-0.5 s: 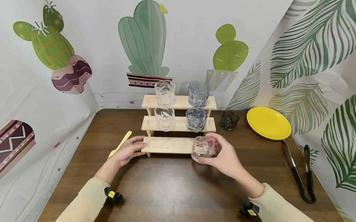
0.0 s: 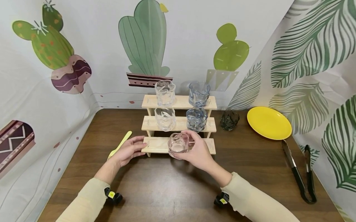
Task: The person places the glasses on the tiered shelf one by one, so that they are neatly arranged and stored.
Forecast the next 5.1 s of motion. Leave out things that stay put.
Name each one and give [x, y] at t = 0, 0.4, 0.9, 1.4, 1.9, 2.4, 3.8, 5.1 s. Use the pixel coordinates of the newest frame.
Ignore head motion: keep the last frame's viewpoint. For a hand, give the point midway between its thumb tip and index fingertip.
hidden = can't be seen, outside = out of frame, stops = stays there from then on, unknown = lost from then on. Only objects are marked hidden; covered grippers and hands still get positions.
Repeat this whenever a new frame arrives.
pink glass: [179, 145] [171, 142] [166, 143] stops
right hand: [178, 144] [169, 141] [166, 141] [166, 141] [181, 147] [220, 142] [232, 119] [235, 121]

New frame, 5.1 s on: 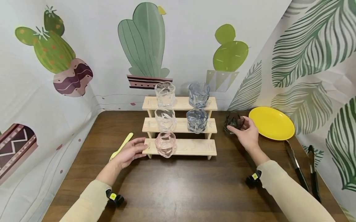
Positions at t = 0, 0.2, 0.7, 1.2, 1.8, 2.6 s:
dark smoky glass: [234, 124] [235, 125] [230, 135] [214, 143] [200, 146] [196, 144]
right hand: [236, 122] [238, 124] [233, 136] [217, 143] [202, 146] [200, 145]

